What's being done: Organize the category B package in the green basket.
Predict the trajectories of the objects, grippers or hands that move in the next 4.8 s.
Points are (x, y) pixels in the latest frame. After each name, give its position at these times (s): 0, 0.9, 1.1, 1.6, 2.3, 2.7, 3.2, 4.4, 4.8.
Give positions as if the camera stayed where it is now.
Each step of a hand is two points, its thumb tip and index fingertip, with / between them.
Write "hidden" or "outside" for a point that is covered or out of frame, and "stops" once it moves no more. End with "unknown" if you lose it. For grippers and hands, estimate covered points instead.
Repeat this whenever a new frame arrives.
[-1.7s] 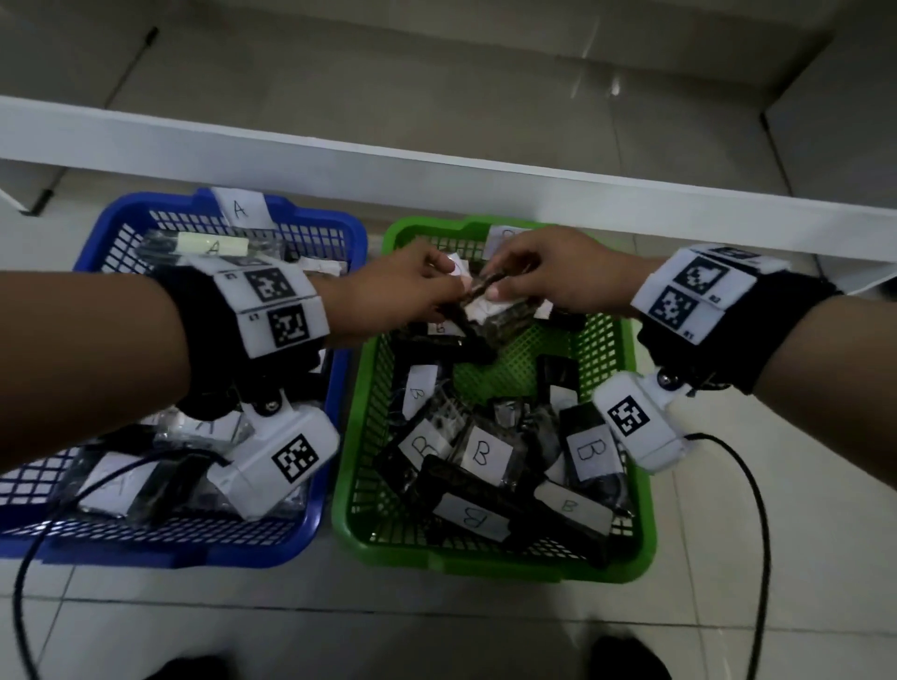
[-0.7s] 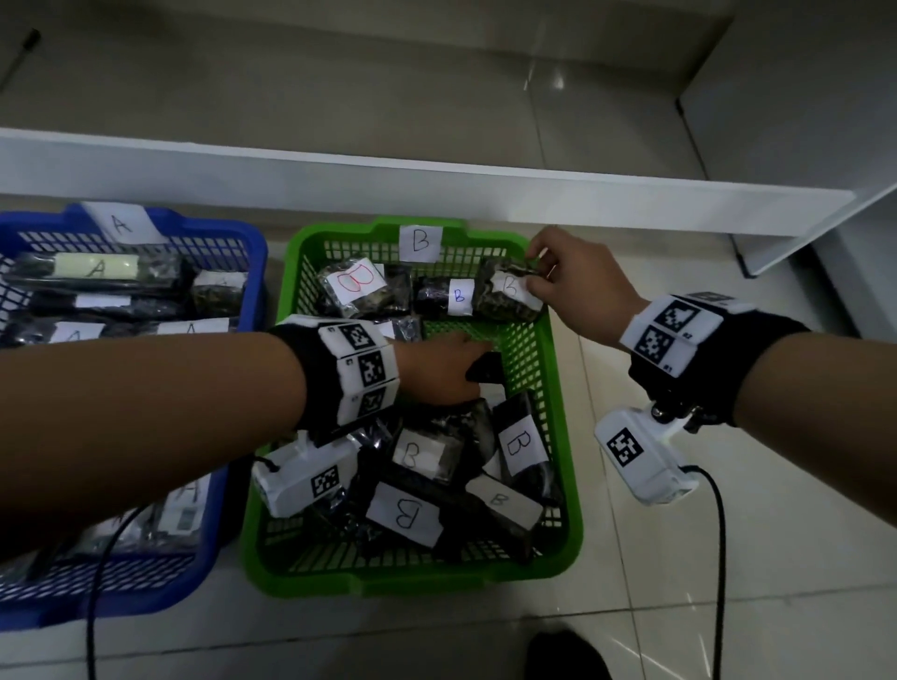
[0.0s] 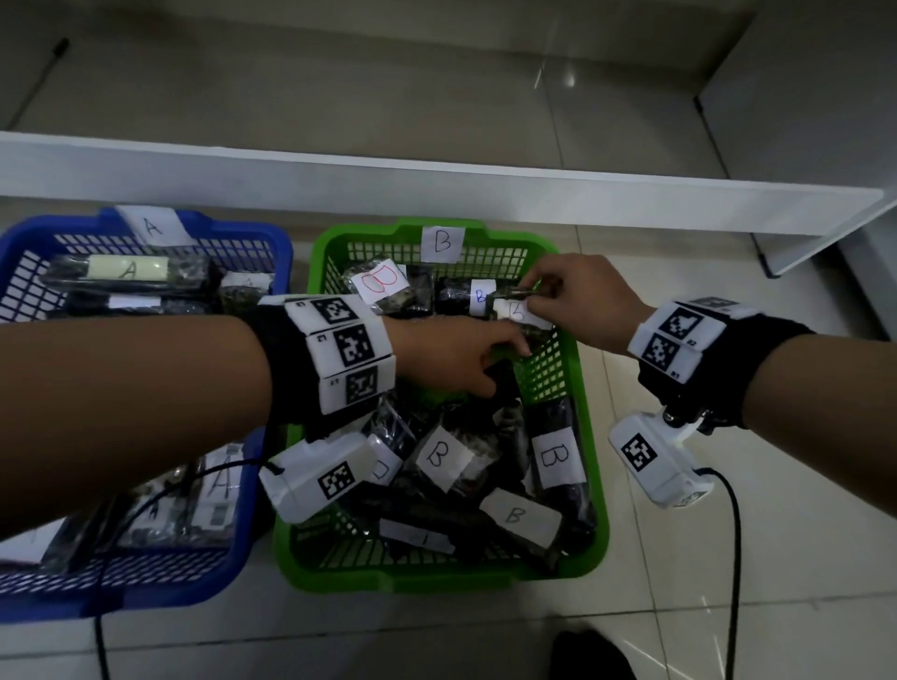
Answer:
small olive-brown wrapped package with white label: (523, 313) (505, 341) (500, 349) stops
small square clear-wrapped B package: (454, 458) (454, 458) (445, 467) (466, 365) (468, 346) stops
long black package with faint blue B label: (503, 384) (465, 407) (466, 406) (469, 404) (474, 402) (474, 402) (474, 402) (474, 402) (465, 354)
left hand: (498, 388)/(526, 353) (438, 403)/(450, 372) (429, 407)/(439, 387) (426, 409)/(441, 384) (440, 411)/(450, 366) (437, 413)/(432, 377) (431, 413)/(419, 379) (431, 402)/(431, 374) (416, 352)/(408, 332)
right hand: (529, 299)/(521, 291) (442, 355)/(444, 358) (429, 464)/(421, 418) (447, 366)/(440, 323) (461, 329)/(446, 313) (444, 369)/(437, 310) (460, 377)/(450, 319) (495, 367)/(483, 353) (498, 347)/(477, 337)

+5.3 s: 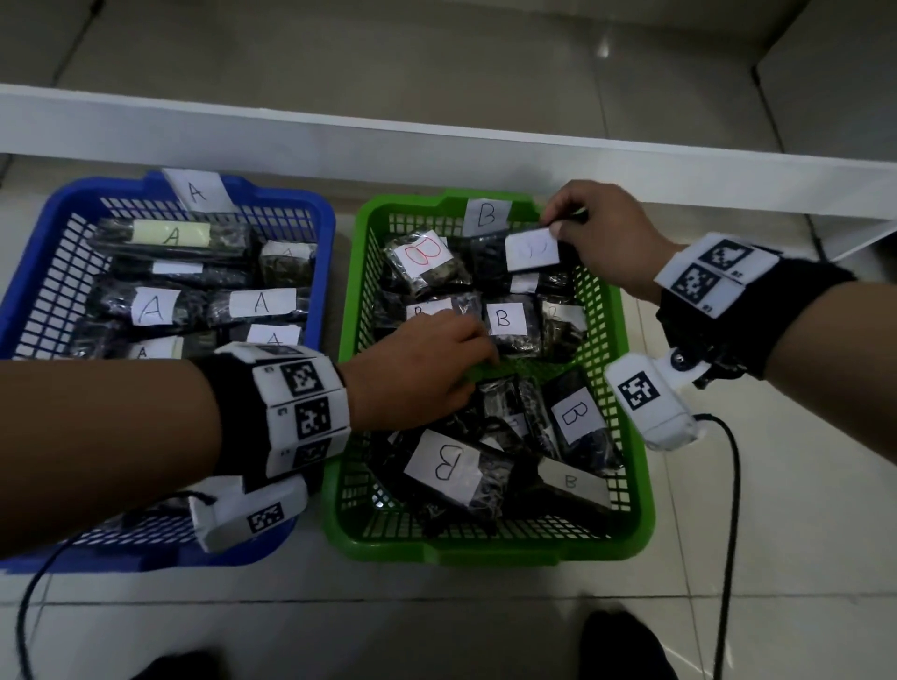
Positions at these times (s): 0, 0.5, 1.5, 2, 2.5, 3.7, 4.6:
long black package with faint blue B label: (521, 251) (533, 275) stops
dark rectangular package with black B label: (577, 418) (577, 418) (577, 418) (571, 411) (580, 324) (518, 303) (515, 299)
long shiny clear-wrapped B package: hidden hidden hidden hidden (550, 362) (463, 277) (461, 296)
left hand: (473, 382)/(494, 357) (524, 354)/(553, 304) (538, 415)/(534, 390) (515, 406)/(524, 359) (480, 363)/(506, 319) (461, 289)/(444, 243) (418, 373)/(434, 361)
right hand: (557, 225)/(542, 224) (560, 306)/(565, 295) (571, 328)/(589, 330) (544, 405)/(535, 342) (551, 302)/(536, 259) (519, 292)/(503, 246) (515, 319)/(502, 241)

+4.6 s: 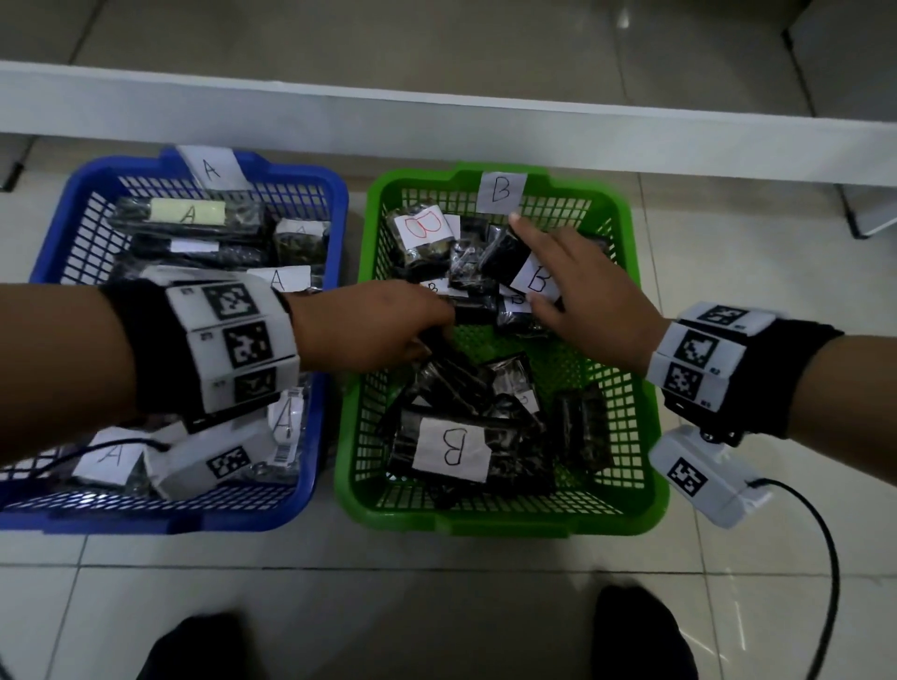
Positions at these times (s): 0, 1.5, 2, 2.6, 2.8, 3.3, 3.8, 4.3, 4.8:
dark rectangular package with black B label: (530, 272) (536, 270) (507, 298) (433, 342) stops
large black package with big B label: (457, 450) (457, 450) (454, 462) (461, 463) (455, 459) (450, 455) (448, 458) (443, 456) (424, 444)
glossy wrapped dark package with black B label: hidden hidden hidden hidden hidden (470, 403) (470, 403) (464, 400) (448, 360)
slim black package with small blue B label: hidden hidden hidden hidden hidden (520, 388) (524, 382) (529, 344) (527, 343)
left hand: (431, 349)/(447, 337) (491, 364)/(466, 340) (482, 434)/(502, 369) (471, 465)/(483, 365) (465, 461)/(476, 381) (456, 466)/(477, 380) (455, 470)/(483, 380) (450, 443)/(464, 390) (440, 352)/(491, 303)
right hand: (529, 295)/(517, 214) (553, 286)/(544, 242) (532, 303)/(494, 273) (481, 338)/(476, 323) (501, 312)/(473, 301) (514, 378)/(530, 380) (520, 378)/(537, 377) (524, 319)/(522, 306) (528, 321)/(523, 295)

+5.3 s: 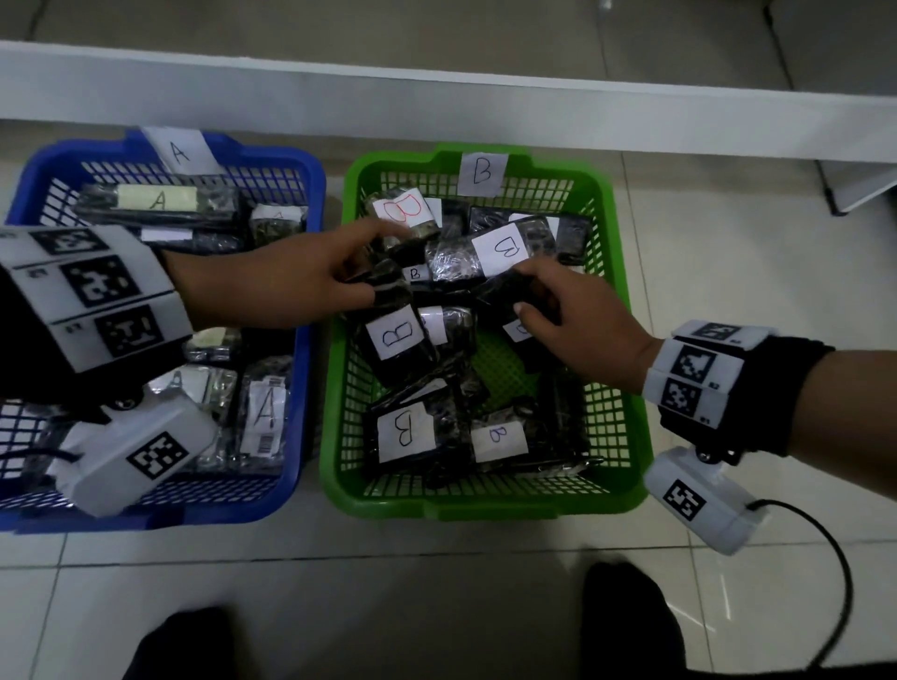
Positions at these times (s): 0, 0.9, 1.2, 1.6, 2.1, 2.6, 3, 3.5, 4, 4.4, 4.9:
large black package with big B label: (413, 432) (413, 432) (413, 432) (413, 432) (413, 432) (413, 432) (413, 432) (417, 409) (462, 350) (523, 310) (530, 347)
glossy wrapped dark package with black B label: (391, 328) (441, 328) (436, 344) (433, 336) (431, 324) (434, 323) (433, 322) (424, 322) (424, 322) (424, 322) (437, 323)
slim black package with small blue B label: (516, 322) (501, 359) (513, 370) (498, 360) (520, 362) (536, 332) (519, 344) (509, 347) (516, 348) (523, 349) hidden
left hand: (381, 290)/(413, 241) (422, 363)/(418, 299) (403, 332)/(442, 298) (412, 358)/(429, 302) (399, 352)/(420, 292) (375, 352)/(390, 327) (418, 373)/(400, 353) (417, 452)/(425, 387) (480, 331)/(447, 295) (437, 386)/(445, 362) (395, 340)/(428, 313)
right hand: (515, 303)/(509, 274) (493, 364)/(478, 347) (478, 355)/(486, 348) (473, 366)/(473, 337) (529, 350)/(511, 336) (559, 301)/(541, 305) (555, 333)/(544, 321) (510, 341)/(512, 345) (493, 345)/(468, 326) (524, 319)/(513, 281) (536, 335)/(510, 316)

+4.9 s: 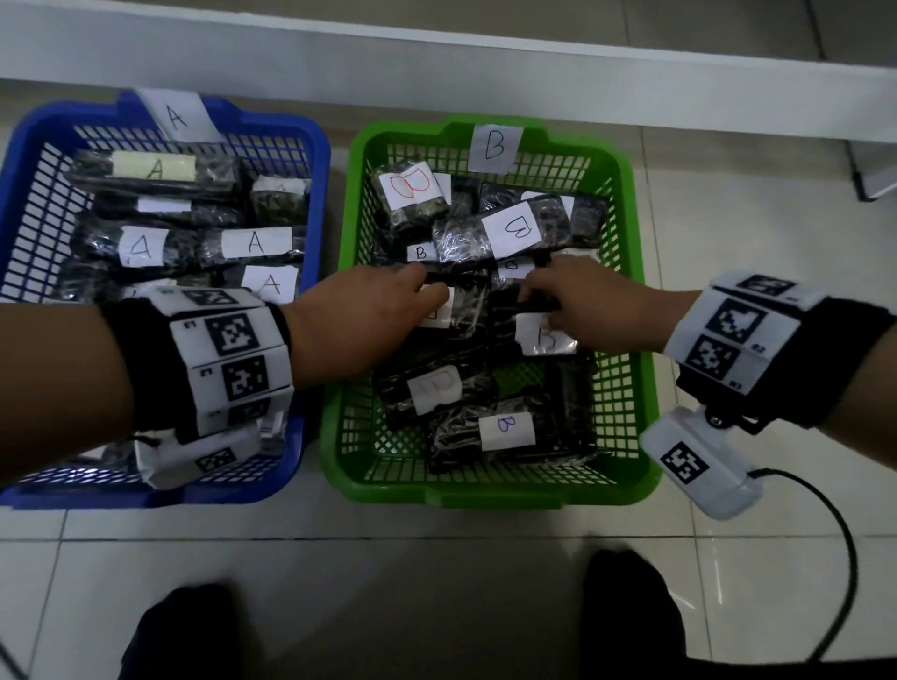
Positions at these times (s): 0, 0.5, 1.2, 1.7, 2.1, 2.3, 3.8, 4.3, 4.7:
crinkled clear-wrapped package with blue B label: (502, 430) (502, 430) (539, 321) (555, 245) (546, 255) (527, 303) (435, 395) (452, 413) (454, 406)
clear-wrapped dark package with faded B label: (435, 388) (438, 389) (435, 396) (429, 340) (427, 290) (415, 291) (390, 416) (393, 425) (394, 411)
black package with blue B on white band: hidden hidden (486, 426) (486, 426) (486, 426) (486, 426) (488, 432) (546, 398) (528, 428)
left hand: (400, 323)/(434, 295) (380, 402)/(383, 383) (408, 371)/(412, 359) (397, 319)/(397, 306) (400, 284)/(407, 254) (406, 319)/(391, 313) (357, 447)/(392, 398) (414, 437)/(461, 394) (369, 456)/(380, 371)
right hand: (546, 321)/(519, 300) (513, 340)/(518, 339) (544, 308)/(526, 299) (568, 207)/(555, 181) (559, 214)/(539, 179) (530, 265)/(533, 239) (498, 438)/(490, 391) (546, 402)/(482, 370) (524, 424)/(453, 375)

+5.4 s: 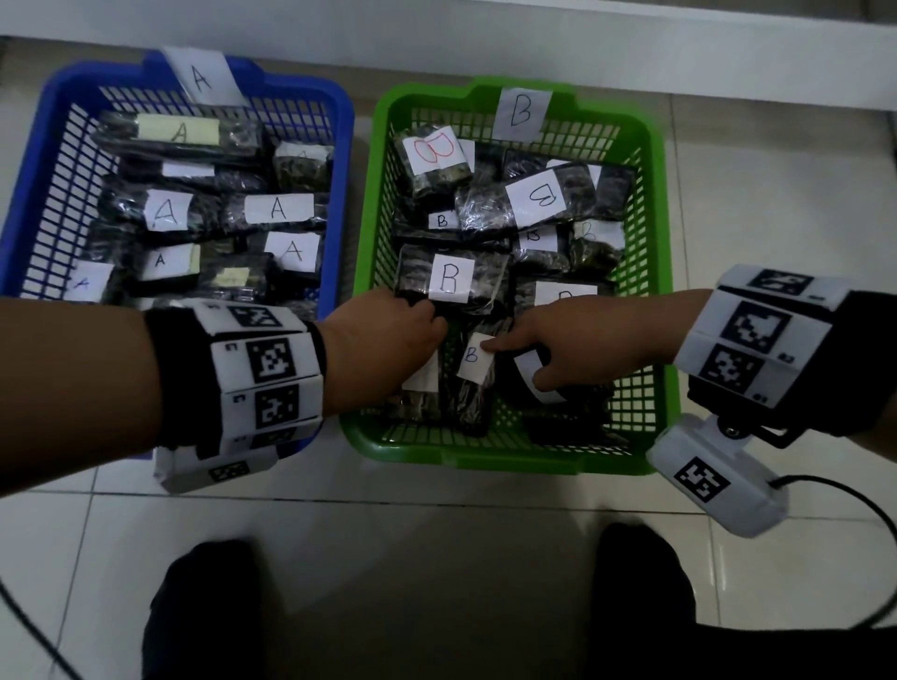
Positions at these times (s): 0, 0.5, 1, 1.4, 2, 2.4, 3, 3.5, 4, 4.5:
dark package with beige label and green B: hidden hidden hidden hidden hidden (453, 358) (424, 359) (421, 368) (519, 368) (574, 414)
black package with blue B on white band: (540, 376) (537, 368) (559, 305) (609, 261) (618, 278) (610, 331) (558, 367) (563, 359) stops
flat black package with thin B on wide label: (563, 430) (563, 430) (563, 430) (563, 430) (563, 430) (563, 430) (563, 430) (574, 431) (614, 296) (611, 302)
left hand: (404, 366)/(426, 332) (427, 314)/(474, 304) (453, 395)/(476, 377) (584, 403)/(615, 351) (535, 368)/(577, 355) (419, 336)/(466, 329) (396, 370)/(444, 334) (412, 380)/(437, 337) (530, 348)/(534, 330) (562, 401)/(559, 380)
right hand: (524, 373)/(471, 336) (535, 375)/(468, 340) (576, 315)/(540, 284) (622, 260)/(603, 241) (637, 280)/(604, 246) (605, 332)/(576, 282) (549, 344)/(509, 329) (568, 471)/(530, 429) (603, 279)/(585, 261) (607, 273)/(597, 249)

